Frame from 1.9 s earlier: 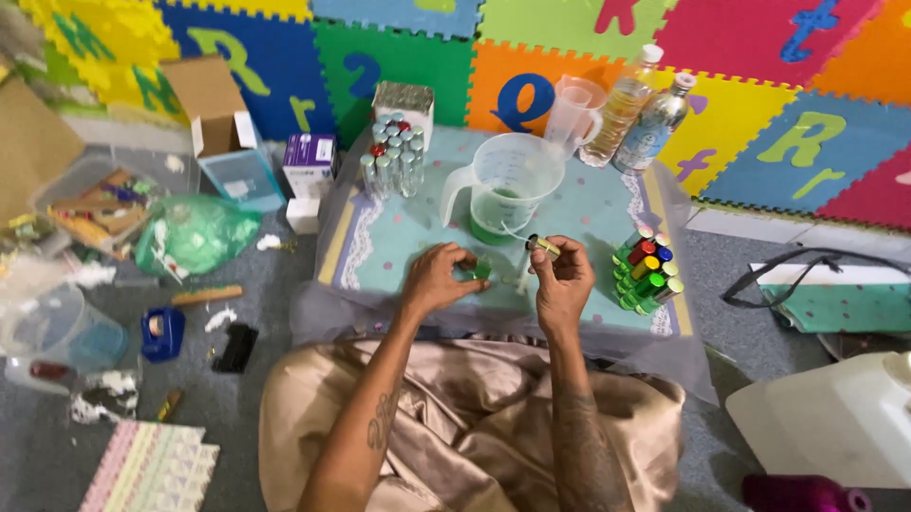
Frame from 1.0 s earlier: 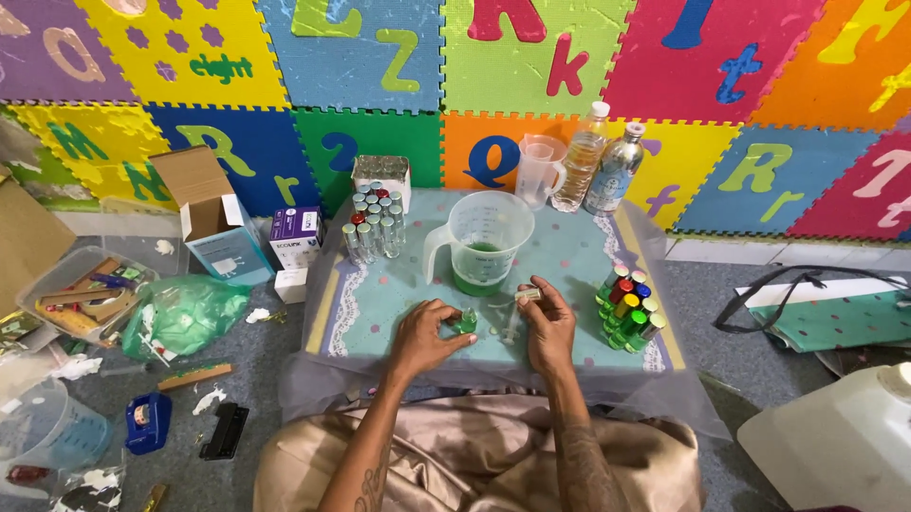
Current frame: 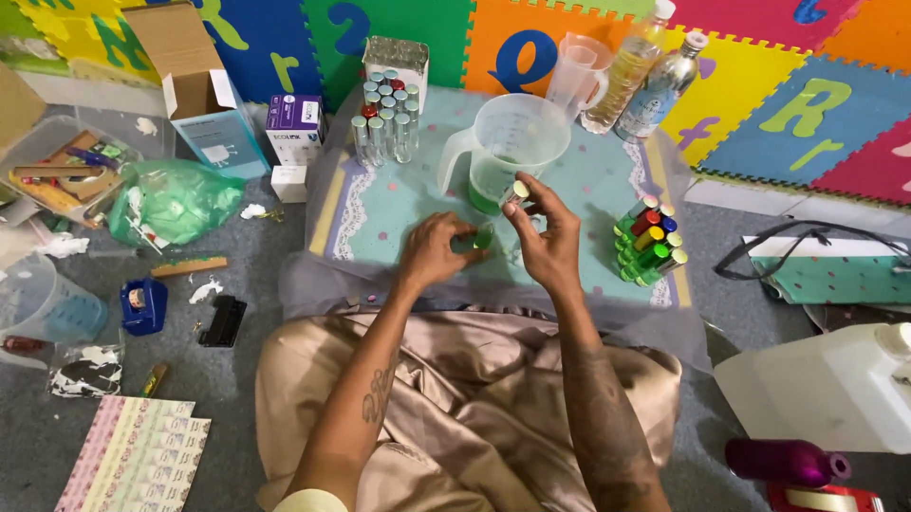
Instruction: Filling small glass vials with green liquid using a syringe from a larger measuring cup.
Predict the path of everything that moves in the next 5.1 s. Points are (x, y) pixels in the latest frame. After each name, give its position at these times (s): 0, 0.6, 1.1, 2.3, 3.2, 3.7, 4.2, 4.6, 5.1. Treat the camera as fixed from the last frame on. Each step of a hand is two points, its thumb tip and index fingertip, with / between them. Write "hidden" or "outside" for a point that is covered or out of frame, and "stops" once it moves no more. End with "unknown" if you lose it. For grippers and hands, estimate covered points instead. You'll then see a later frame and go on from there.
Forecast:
glass vial of green liquid: (483, 239) (482, 240) (483, 240) (481, 242) (483, 241) (484, 245) (483, 247) (477, 238) (471, 222)
gold spray cap: (517, 193) (489, 211) (491, 221) (489, 222) (491, 220) (492, 224) (492, 226) (511, 223) (497, 210)
left hand: (492, 256)/(476, 235) (493, 251)/(478, 234) (489, 254)/(474, 240) (489, 256)/(475, 239) (488, 258)/(476, 242) (488, 257)/(478, 242) (486, 255)/(474, 245) (479, 249)/(479, 233) (473, 223)/(486, 217)
right hand: (508, 207)/(521, 175) (485, 223)/(489, 184) (499, 240)/(487, 197) (506, 242)/(499, 231) (501, 245)/(504, 235) (496, 246)/(508, 234) (480, 237)/(486, 222) (491, 228)/(503, 221) (489, 219)/(496, 185)

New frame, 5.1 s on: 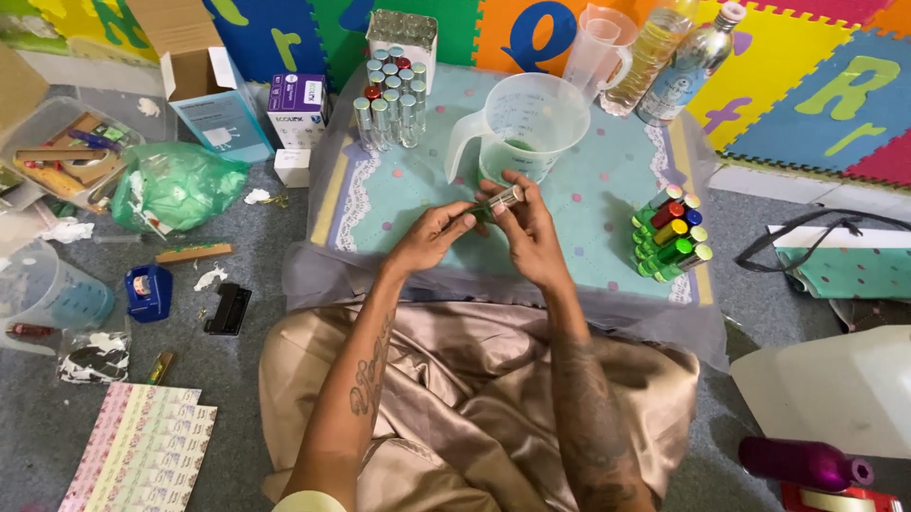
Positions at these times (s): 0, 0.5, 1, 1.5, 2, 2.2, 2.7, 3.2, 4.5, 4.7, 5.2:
glass vial of green liquid: (477, 212) (482, 225) (480, 227) (483, 227) (478, 225) (476, 227) (472, 231) (476, 226) stops
left hand: (480, 212)/(493, 206) (479, 240)/(473, 240) (486, 243)/(474, 246) (497, 245)/(473, 236) (487, 235)/(464, 250) (494, 242)/(482, 231) (490, 240)/(491, 229) (491, 236)/(478, 231) (479, 230)/(479, 234) (484, 235)/(476, 233) (489, 228)/(488, 228)
right hand: (496, 209)/(504, 172) (493, 211)/(496, 189) (503, 209)/(493, 189) (488, 216)/(486, 201) (490, 219)/(488, 196) (486, 217)/(487, 198) (484, 222)/(485, 191) (487, 213)/(492, 199) (488, 221)/(488, 193) (493, 217)/(491, 195) (489, 226)/(495, 185)

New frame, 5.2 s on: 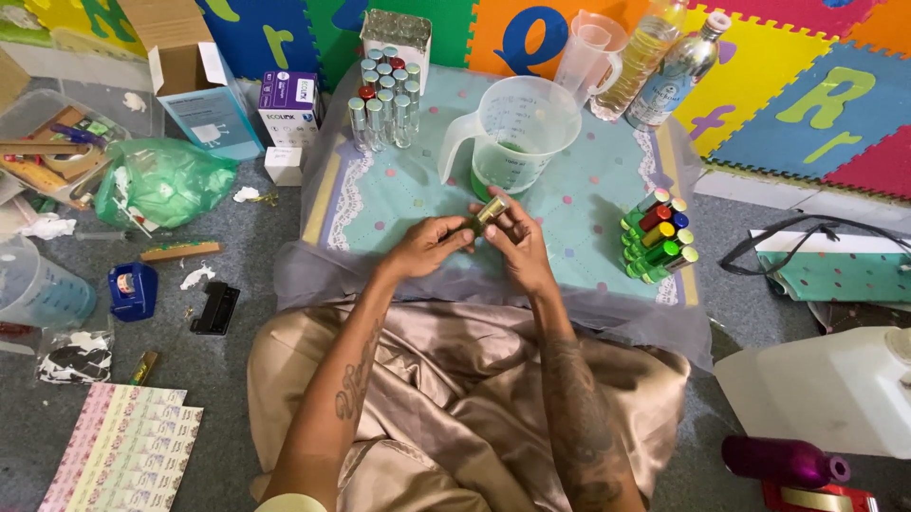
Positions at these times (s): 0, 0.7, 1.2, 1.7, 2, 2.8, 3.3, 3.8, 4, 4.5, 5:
glass vial of green liquid: (471, 226) (467, 228) (469, 230) (472, 227) (469, 233) (486, 228) (491, 217) (477, 226) (477, 223) (481, 216) (481, 231)
gold spray cap: (492, 210) (494, 212) (489, 219) (497, 211) (494, 218) (517, 220) (518, 205) (512, 207) (510, 201) (515, 202) (525, 217)
left hand: (482, 230)/(481, 230) (475, 234)/(474, 205) (470, 232)/(472, 250) (480, 233)/(475, 217) (478, 245)/(477, 241) (497, 234)/(499, 223) (492, 224)/(501, 216) (489, 229)/(490, 204) (496, 230)/(485, 204) (487, 224)/(489, 207) (496, 238)/(500, 218)
right hand: (482, 228)/(489, 188) (478, 219)/(482, 200) (474, 231)/(473, 203) (481, 217)/(486, 199) (471, 236)/(476, 204) (481, 209)/(486, 217) (502, 212)/(507, 192) (490, 211)/(501, 198) (497, 210)/(505, 191) (499, 209)/(502, 191) (491, 204)/(501, 214)

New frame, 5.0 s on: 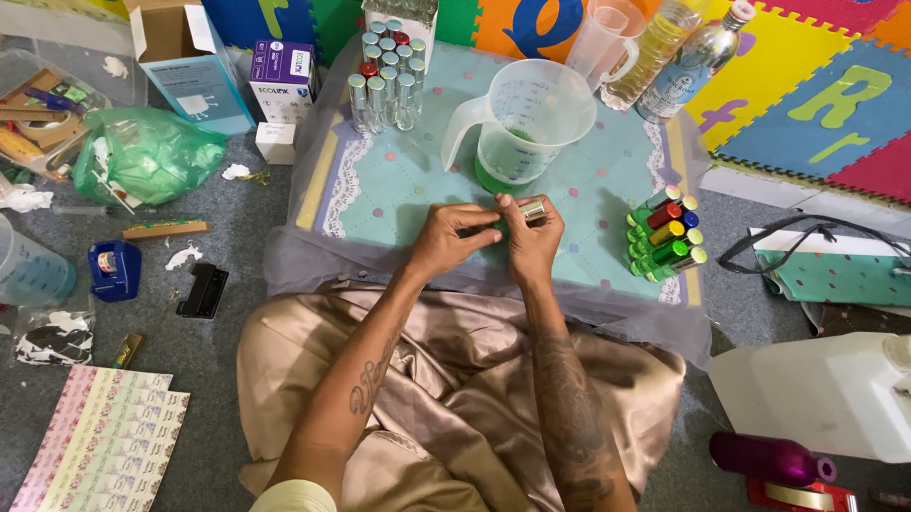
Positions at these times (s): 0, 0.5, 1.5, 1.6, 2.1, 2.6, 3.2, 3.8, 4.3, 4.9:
gold spray cap: (532, 210) (523, 202) (512, 201) (516, 197) (512, 198) (516, 200) (504, 190) (506, 200) stops
left hand: (502, 231)/(507, 211) (493, 216)/(501, 200) (487, 211)/(495, 199) (491, 216)/(498, 201) (493, 220)/(490, 195) (495, 217)/(505, 204) (493, 216)/(490, 199) (493, 225)/(484, 207) (497, 223)/(499, 209) (494, 228)/(495, 206)
right hand: (498, 196)/(508, 206) (505, 207)/(507, 185) (497, 208)/(507, 183) (500, 204)/(511, 183) (492, 202)/(505, 189) (503, 204)/(507, 185) (504, 208)/(514, 178) (490, 207)/(503, 187) stops

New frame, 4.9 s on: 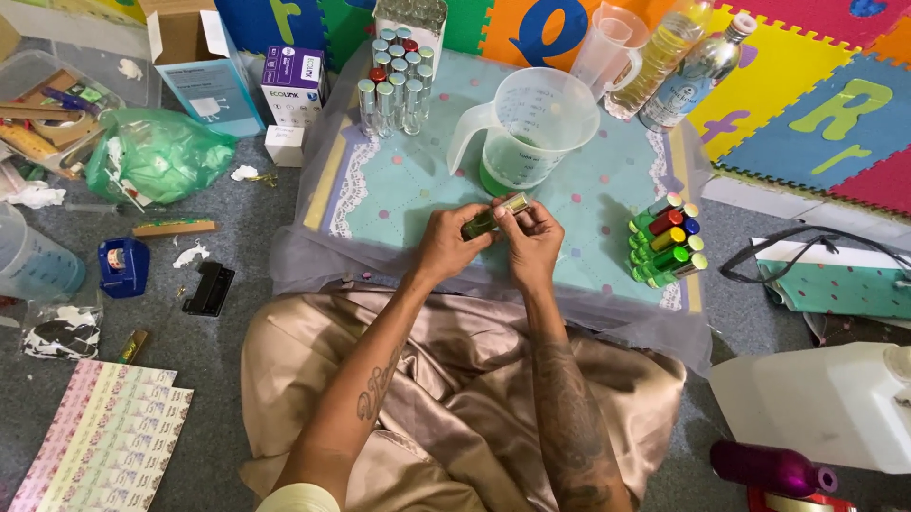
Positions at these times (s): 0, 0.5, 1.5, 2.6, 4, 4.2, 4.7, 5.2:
glass vial of green liquid: (480, 223) (520, 208) (666, 253) (637, 261) stops
gold spray cap: (512, 206) (548, 195) (685, 251) (656, 247) stops
empty glass vial with metallic cap: (369, 107) (369, 107) (369, 107) (369, 107) (384, 115) (466, 189) (492, 210) (488, 222)
left hand: (497, 231)/(498, 209) (505, 248)/(493, 198) (508, 238)/(500, 214) (501, 236)/(495, 211) (407, 162)/(396, 152) (481, 207)/(481, 204) (489, 223)/(483, 217) (494, 232)/(475, 229)
right hand: (495, 208)/(507, 194) (529, 199)/(550, 194) (645, 264)/(660, 239) (514, 345)/(513, 340) (484, 376)/(481, 359) (488, 355)/(481, 349) (528, 190)/(514, 209) (508, 200)/(513, 228)

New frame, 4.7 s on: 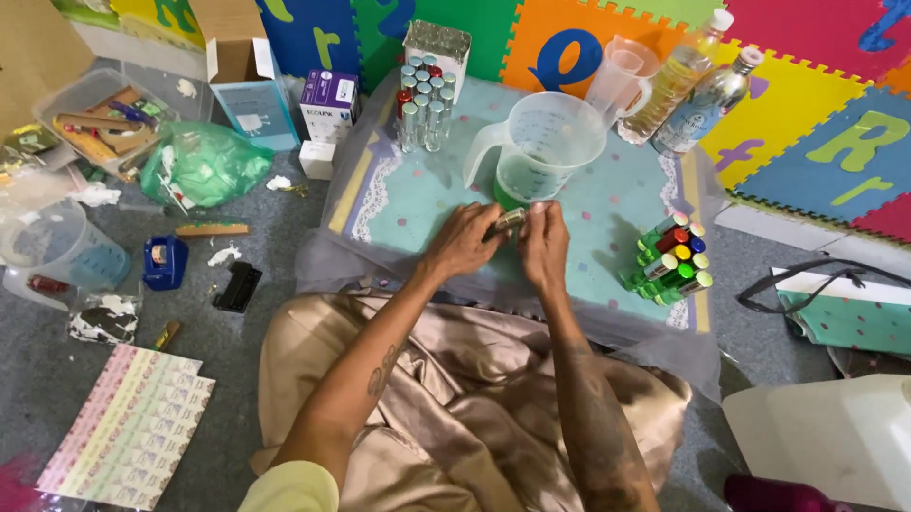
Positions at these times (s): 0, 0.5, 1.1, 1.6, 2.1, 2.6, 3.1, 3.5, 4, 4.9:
left hand: (502, 234)/(497, 228) (507, 244)/(489, 241) (503, 238)/(488, 242) (504, 238)/(485, 244) (506, 249)/(504, 225) (486, 206)/(495, 211) (488, 198)/(494, 201) (483, 204)/(493, 198) (483, 202)/(489, 203) (484, 208)/(495, 207)
right hand: (539, 205)/(527, 223) (521, 214)/(525, 242) (516, 229)/(521, 215) (525, 217)/(519, 224) (525, 220)/(523, 224) (534, 213)/(527, 223) (521, 227)/(527, 213) (530, 218)/(533, 211) (524, 223)/(528, 214) (531, 226)/(530, 218)

